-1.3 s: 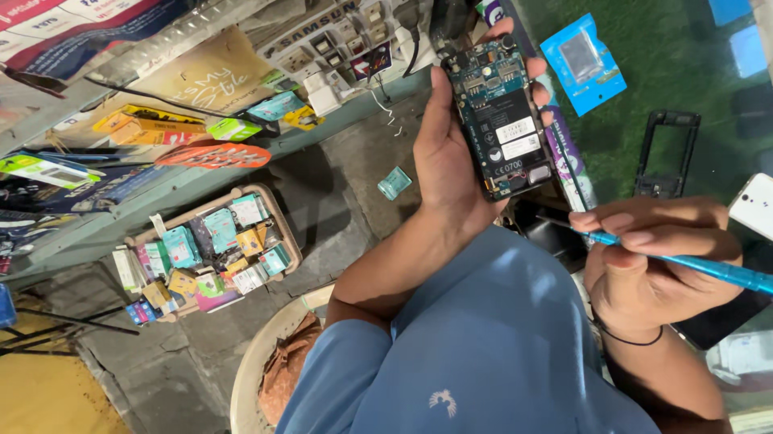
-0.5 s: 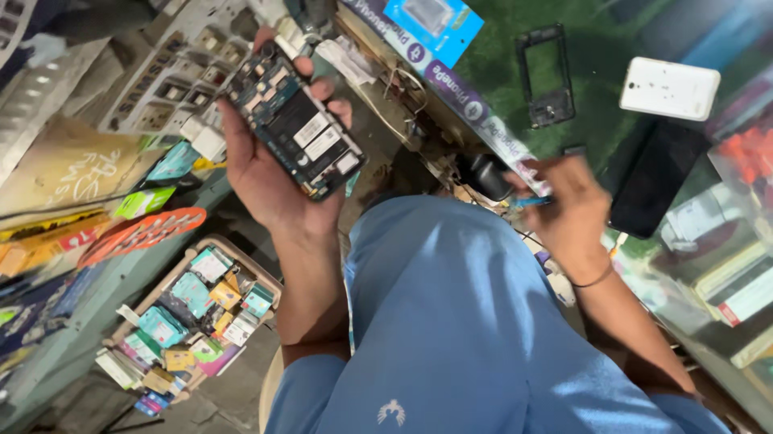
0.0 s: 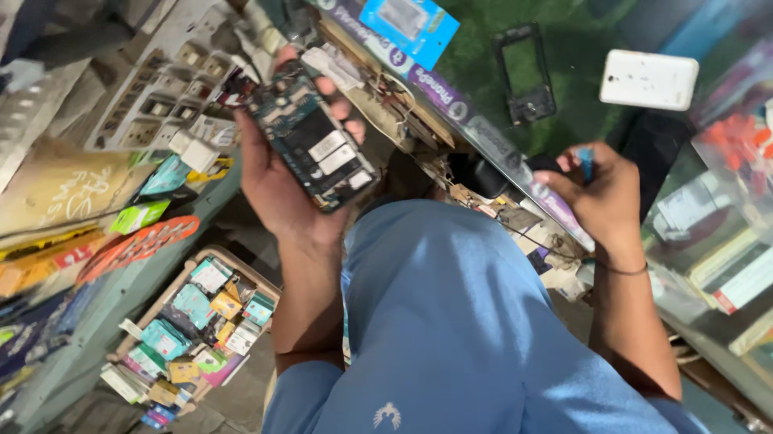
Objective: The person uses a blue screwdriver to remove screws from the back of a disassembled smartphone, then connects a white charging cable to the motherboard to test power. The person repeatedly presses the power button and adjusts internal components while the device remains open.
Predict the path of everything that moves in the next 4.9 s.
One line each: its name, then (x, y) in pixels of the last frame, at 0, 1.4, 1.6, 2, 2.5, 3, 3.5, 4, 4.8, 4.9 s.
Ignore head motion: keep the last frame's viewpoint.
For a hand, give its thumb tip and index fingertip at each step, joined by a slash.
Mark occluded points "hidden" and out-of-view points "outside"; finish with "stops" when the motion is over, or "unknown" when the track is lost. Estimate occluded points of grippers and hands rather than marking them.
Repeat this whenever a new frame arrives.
opened black smartphone: (308, 136) (387, 158) (388, 160) (394, 166) (391, 187) (393, 210) (392, 212) (394, 206) (397, 197) (400, 195)
blue screwdriver: (586, 166) (471, 167) (446, 223) (459, 230) (471, 249) (478, 260) (476, 262) (479, 257) (475, 248) (480, 253)
black phone battery: (545, 166) (406, 183) (411, 200) (416, 188) (425, 203) (438, 214) (438, 214) (440, 210) (436, 198) (438, 195)
left hand: (237, 110)/(290, 59) (307, 138)/(375, 91) (306, 141)/(376, 90) (313, 150)/(390, 98) (309, 189)/(396, 112) (317, 227)/(407, 129) (316, 230)/(411, 130) unknown
right hand: (540, 177)/(563, 165) (417, 171)/(418, 156) (418, 222)/(407, 177) (426, 227)/(404, 179) (442, 225)/(417, 208) (439, 243)/(431, 222) (439, 243)/(431, 222) (441, 239)/(432, 219) (437, 224)/(429, 206) (444, 219)/(430, 209)

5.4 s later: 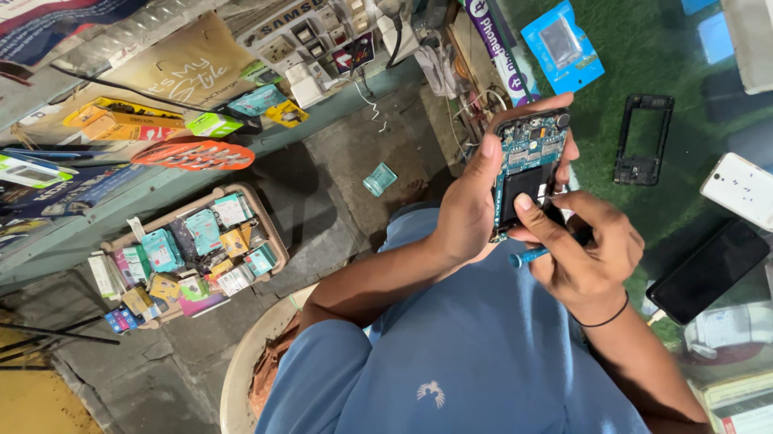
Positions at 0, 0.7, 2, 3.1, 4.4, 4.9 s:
opened black smartphone: (529, 172) (550, 192) (549, 198) (540, 174) (542, 172) (517, 175)
blue screwdriver: (546, 251) (569, 300) (571, 304) (539, 283) (600, 245) (676, 249)
black phone battery: (525, 194) (539, 220) (541, 225) (535, 197) hidden hidden
left hand: (483, 134)/(553, 115) (494, 166)/(579, 136) (492, 175)/(584, 137) (500, 149)/(563, 116) (540, 178)/(548, 165) (517, 181)/(526, 157)
right hand: (506, 228)/(520, 203) (520, 248)/(532, 230) (529, 247)/(536, 235) (496, 250)/(529, 207) (548, 191)/(566, 191) (716, 225)/(627, 210)

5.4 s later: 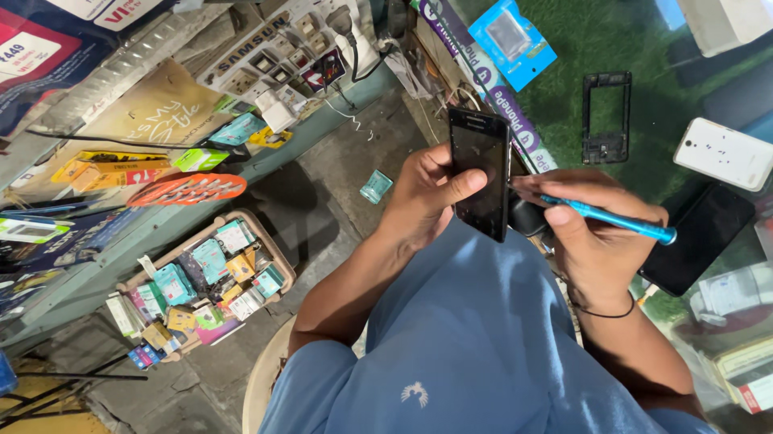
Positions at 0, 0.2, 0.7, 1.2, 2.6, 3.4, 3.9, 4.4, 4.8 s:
opened black smartphone: (479, 174) (480, 174) (479, 173) (479, 167) (492, 163) (510, 158) stops
blue screwdriver: (594, 213) (598, 213) (598, 210) (598, 197) (612, 182) (618, 166) (607, 165) stops
left hand: (480, 179)/(488, 155) (480, 180)/(488, 156) (480, 179)/(487, 152) (479, 172)/(487, 149) (491, 168)/(497, 147) (514, 162)/(515, 153) stops
right hand: (554, 201)/(555, 190) (556, 193)/(553, 187) (551, 187)/(551, 186) (548, 175)/(546, 174) (566, 166)/(563, 162) (583, 156)/(581, 155) (579, 155)/(572, 156) stops

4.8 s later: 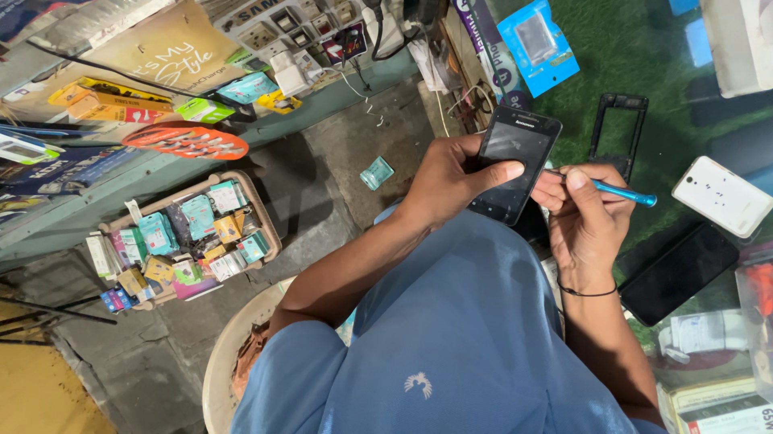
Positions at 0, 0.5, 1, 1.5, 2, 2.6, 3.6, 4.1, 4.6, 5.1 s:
opened black smartphone: (513, 164) (514, 163) (514, 162) (514, 162) (513, 162) (511, 165) (501, 160) (509, 201) (504, 258) (502, 251)
blue screwdriver: (603, 187) (604, 185) (604, 182) (603, 182) (602, 184) (601, 186) (613, 194) (577, 191) (576, 232) (587, 240)
left hand: (516, 171)/(519, 158) (515, 169)/(519, 156) (515, 168)/(517, 158) (515, 167)/(517, 156) (513, 169)/(517, 156) (512, 170)/(517, 158) (500, 165)/(505, 151) (483, 203)/(491, 182) (476, 249)/(498, 243) (473, 254)/(501, 243)
right hand: (579, 173)/(570, 172) (578, 171)/(572, 171) (578, 170)/(572, 170) (577, 169)/(571, 169) (578, 171)/(570, 171) (576, 171)/(568, 172) (600, 173)/(587, 164) (573, 219)/(549, 170) (538, 344)/(549, 202) (520, 339)/(567, 218)

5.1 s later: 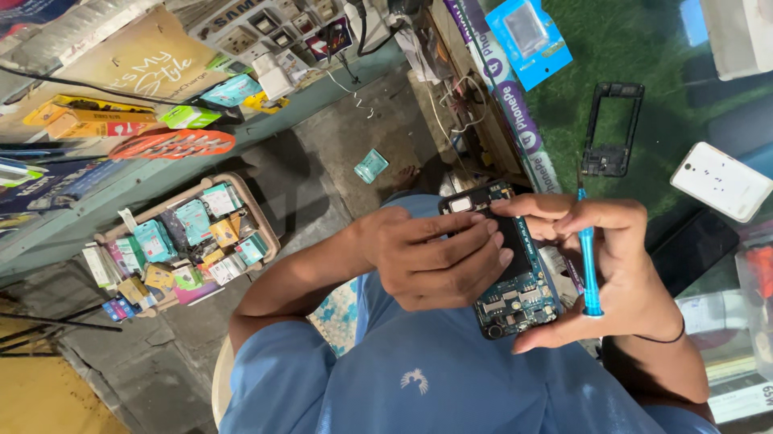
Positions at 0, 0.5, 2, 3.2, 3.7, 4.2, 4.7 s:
blue screwdriver: (587, 245) (584, 238) (571, 224) (571, 232) (570, 233) (570, 224) (565, 222)
left hand: (472, 264)/(499, 252) (473, 258)/(497, 242) (477, 248)/(497, 239) (472, 254)/(497, 241) (475, 258)/(502, 242) (478, 253)/(505, 236) (480, 252)/(505, 238)
right hand: (523, 345)/(566, 224) (516, 340)/(569, 226) (521, 330)/(563, 209) (499, 329)/(564, 217) (496, 328)/(565, 217) (497, 325)/(563, 209) (501, 324)/(557, 209)

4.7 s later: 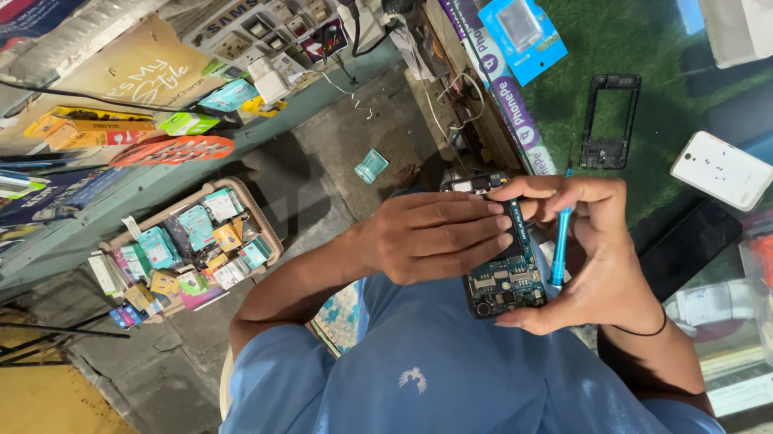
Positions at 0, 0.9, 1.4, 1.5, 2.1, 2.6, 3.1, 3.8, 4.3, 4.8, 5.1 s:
opened black smartphone: (495, 245) (471, 187) (459, 202) (456, 203) (455, 207) (457, 206) (459, 205) (469, 199) stops
blue screwdriver: (564, 217) (624, 230) (587, 221) (592, 226) (580, 214) (582, 211) (579, 195) (572, 179) stops
left hand: (480, 250)/(504, 235) (474, 200)/(476, 173) (461, 213)/(463, 186) (459, 214)/(460, 189) (454, 218)/(457, 188) (457, 217)/(460, 188) (461, 215)/(466, 192) (471, 209)/(477, 187) stops
right hand: (503, 321)/(556, 204) (643, 215)/(574, 216) (595, 203)/(532, 186) (591, 207)/(539, 191) (540, 212)/(535, 201) (538, 208)/(532, 200) (538, 197)/(536, 191) (540, 181)/(531, 180) stops

